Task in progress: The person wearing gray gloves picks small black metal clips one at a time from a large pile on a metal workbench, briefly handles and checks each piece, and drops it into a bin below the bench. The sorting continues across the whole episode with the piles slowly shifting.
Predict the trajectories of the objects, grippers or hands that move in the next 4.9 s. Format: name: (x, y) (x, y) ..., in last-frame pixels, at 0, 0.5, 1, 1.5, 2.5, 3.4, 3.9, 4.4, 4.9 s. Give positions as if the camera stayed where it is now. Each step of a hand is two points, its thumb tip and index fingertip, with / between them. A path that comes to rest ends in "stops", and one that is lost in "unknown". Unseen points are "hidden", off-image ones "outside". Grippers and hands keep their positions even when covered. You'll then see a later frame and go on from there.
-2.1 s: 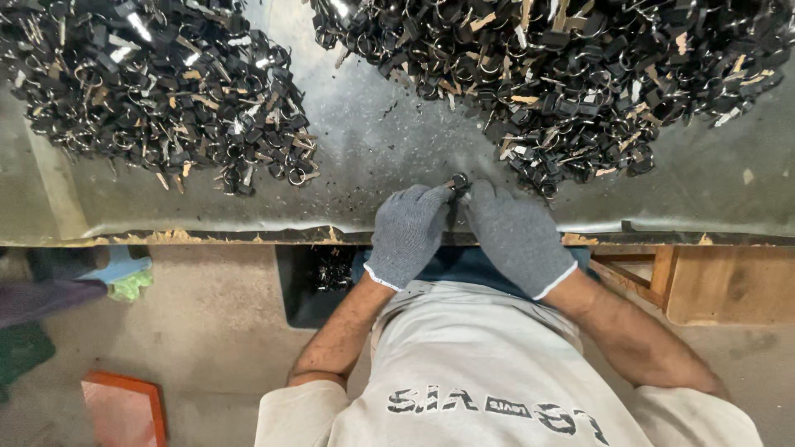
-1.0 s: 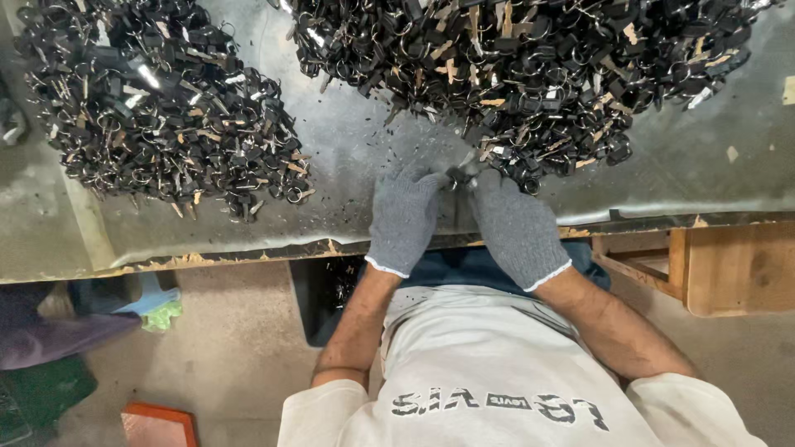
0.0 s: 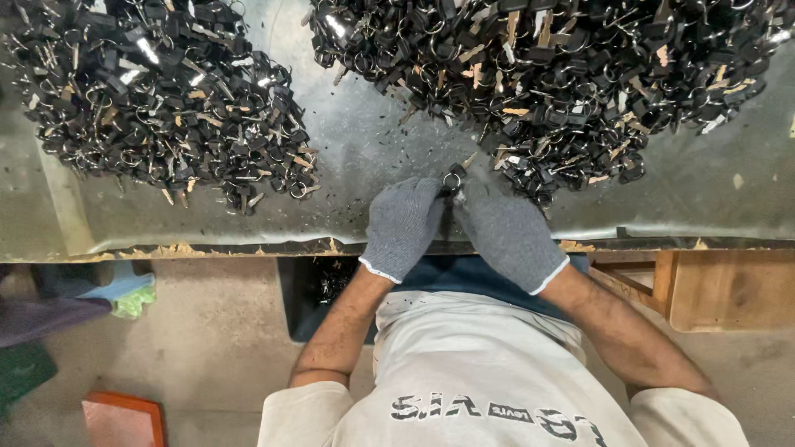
black-headed keys on a ring: (453, 179) (448, 182) (455, 175) (453, 177) (453, 191) (446, 208) (446, 178) (450, 182) (451, 183)
small metal hand tool: (458, 196) (460, 196) (460, 191) (457, 200) (451, 215) (442, 233) (453, 221) (466, 207) (463, 198)
left hand: (439, 203)/(437, 191) (439, 199)/(423, 161) (440, 203)/(440, 187) (436, 213)/(443, 187) (434, 223)/(444, 195) (444, 185)/(467, 158) (438, 204)/(435, 193) (445, 209)/(440, 195) (447, 207)/(444, 192)
right hand: (458, 212)/(472, 199) (463, 210)/(477, 197) (457, 214)/(466, 168) (466, 215)/(471, 203) (466, 219)/(478, 212) (445, 250)/(453, 232) (464, 208)/(469, 180) (461, 224)/(473, 201) (469, 214)/(481, 193)

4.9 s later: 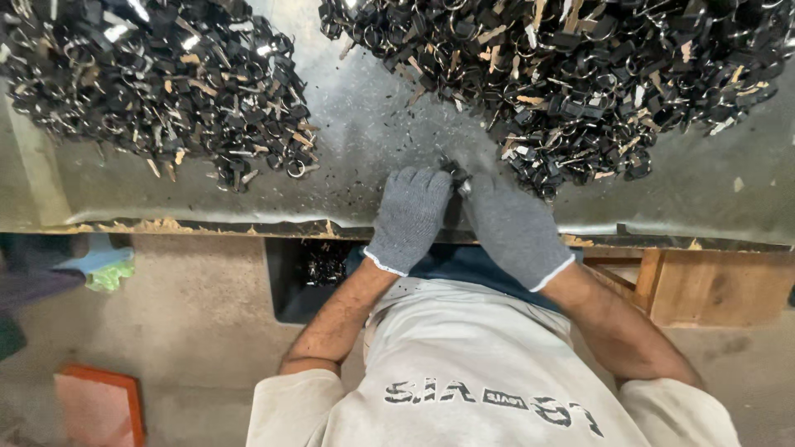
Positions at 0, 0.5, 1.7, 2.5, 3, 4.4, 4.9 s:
black-headed keys on a ring: (453, 171) (446, 162) (366, 137) hidden hidden hidden hidden
black-headed keys on a ring: hidden hidden hidden (462, 174) (465, 181) (461, 164) (458, 158)
small metal hand tool: (465, 187) hidden (472, 190) (472, 185) (469, 190) hidden (483, 165)
left hand: (448, 195)/(445, 180) (436, 198)/(449, 168) (396, 156)/(381, 147) (452, 195)/(453, 179) (451, 200)/(454, 186) (439, 193)/(445, 169) (440, 190)/(444, 167)
right hand: (469, 204)/(482, 183) (462, 201)/(466, 154) (468, 201)/(483, 176) (465, 208)/(480, 177) (482, 196)/(494, 188) (481, 197)/(483, 173) (474, 182)/(488, 171)

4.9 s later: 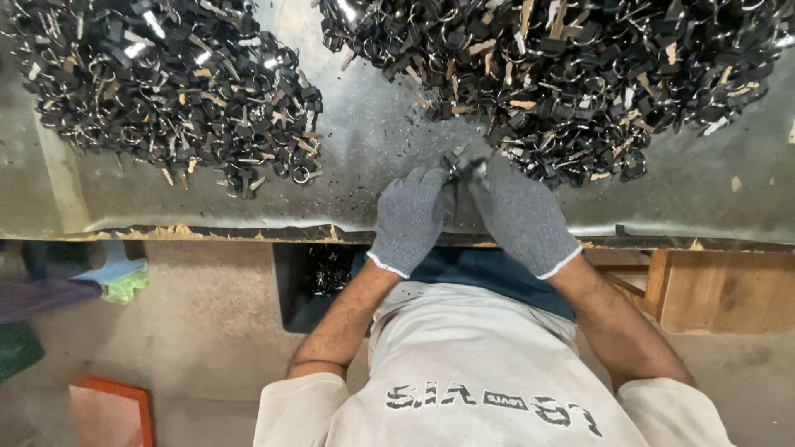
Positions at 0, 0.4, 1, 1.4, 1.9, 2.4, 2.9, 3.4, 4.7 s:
black-headed keys on a ring: (455, 165) (453, 165) (447, 170) (440, 168) (462, 166) (465, 183) (449, 174) (451, 176) (298, 183)
small metal hand tool: (479, 171) (467, 179) (460, 181) (464, 185) (469, 190) (473, 194) (468, 191) stops
left hand: (439, 197)/(442, 174) (442, 195)/(447, 179) (434, 188)/(434, 157) (439, 199)/(450, 169) (440, 200)/(451, 176) (446, 199)/(443, 189) (442, 213)/(454, 183) (445, 206)/(446, 187) (446, 189)/(440, 175)
right hand: (471, 188)/(485, 177) (473, 196)/(482, 184) (465, 196)/(476, 172) (467, 208)/(461, 170) (471, 202)/(480, 195) (473, 210)/(488, 196) (466, 207)/(480, 191) (463, 209)/(470, 178) (462, 208)/(474, 179)

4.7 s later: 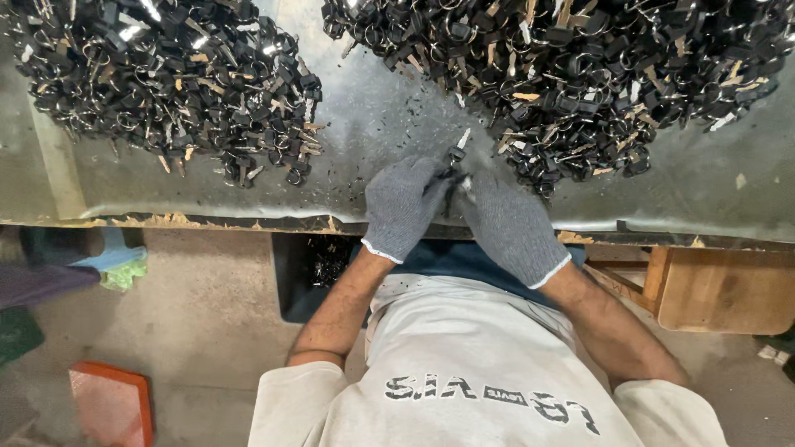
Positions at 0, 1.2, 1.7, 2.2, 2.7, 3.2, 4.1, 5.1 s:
black-headed keys on a ring: (455, 156) (455, 157) (466, 174) (460, 183) (451, 163) (453, 168) (463, 164) (452, 154)
small metal hand tool: (466, 184) (459, 183) (455, 203) (451, 221) (458, 187) (462, 194) hidden hidden
left hand: (447, 182)/(442, 168) (441, 192)/(445, 166) (450, 200)/(444, 201) (452, 170)/(481, 145) (446, 193)/(445, 178) (446, 198)/(446, 184) (443, 190)/(447, 173) (438, 187)/(449, 164)
right hand: (463, 201)/(475, 173) (452, 202)/(463, 167) (470, 198)/(489, 192) (454, 237)/(465, 220) (459, 205)/(469, 154) (472, 197)/(485, 195) (472, 186)/(481, 179) (460, 209)/(464, 198)

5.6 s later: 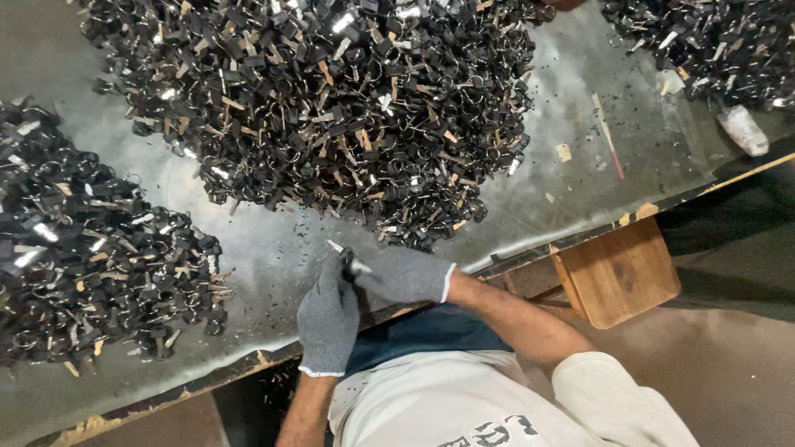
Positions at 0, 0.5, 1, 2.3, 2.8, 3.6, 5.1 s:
black-headed keys on a ring: (347, 257) (366, 277) (363, 277) hidden hidden hidden hidden
black-headed keys on a ring: hidden hidden hidden (324, 249) (341, 255) (367, 264) (362, 266)
small metal hand tool: (359, 267) hidden hidden (369, 274) (379, 284) (385, 285) (377, 281)
left hand: (345, 288)/(344, 263) (352, 289)/(349, 278) (356, 292)/(361, 267) (333, 254)/(317, 242) (349, 263)/(352, 235) (359, 270)/(354, 247) (359, 299)/(354, 279)
right hand: (356, 289)/(359, 274) (394, 292)/(384, 273) (374, 302)/(370, 277) (379, 285)/(384, 271) (382, 295)/(381, 262) (390, 298)/(390, 256) (386, 286)/(389, 270)

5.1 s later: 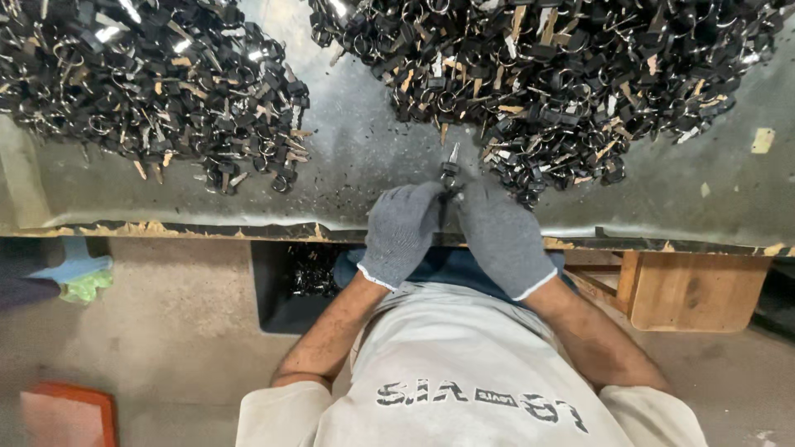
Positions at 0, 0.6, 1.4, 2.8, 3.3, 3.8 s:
black-headed keys on a ring: (450, 174) (348, 178) hidden hidden hidden hidden
black-headed keys on a ring: hidden hidden (403, 126) (449, 167) (444, 172) (435, 174)
left hand: (433, 207)/(438, 185) (370, 160)/(357, 139) (402, 139)/(404, 129) (429, 204)/(432, 185) (429, 201)/(433, 187) (424, 200)/(424, 162)
right hand: (465, 205)/(476, 189) (457, 209)/(471, 187) (454, 211)/(466, 184) (464, 200)/(469, 190) (466, 198)/(473, 176) (454, 200)/(465, 176)

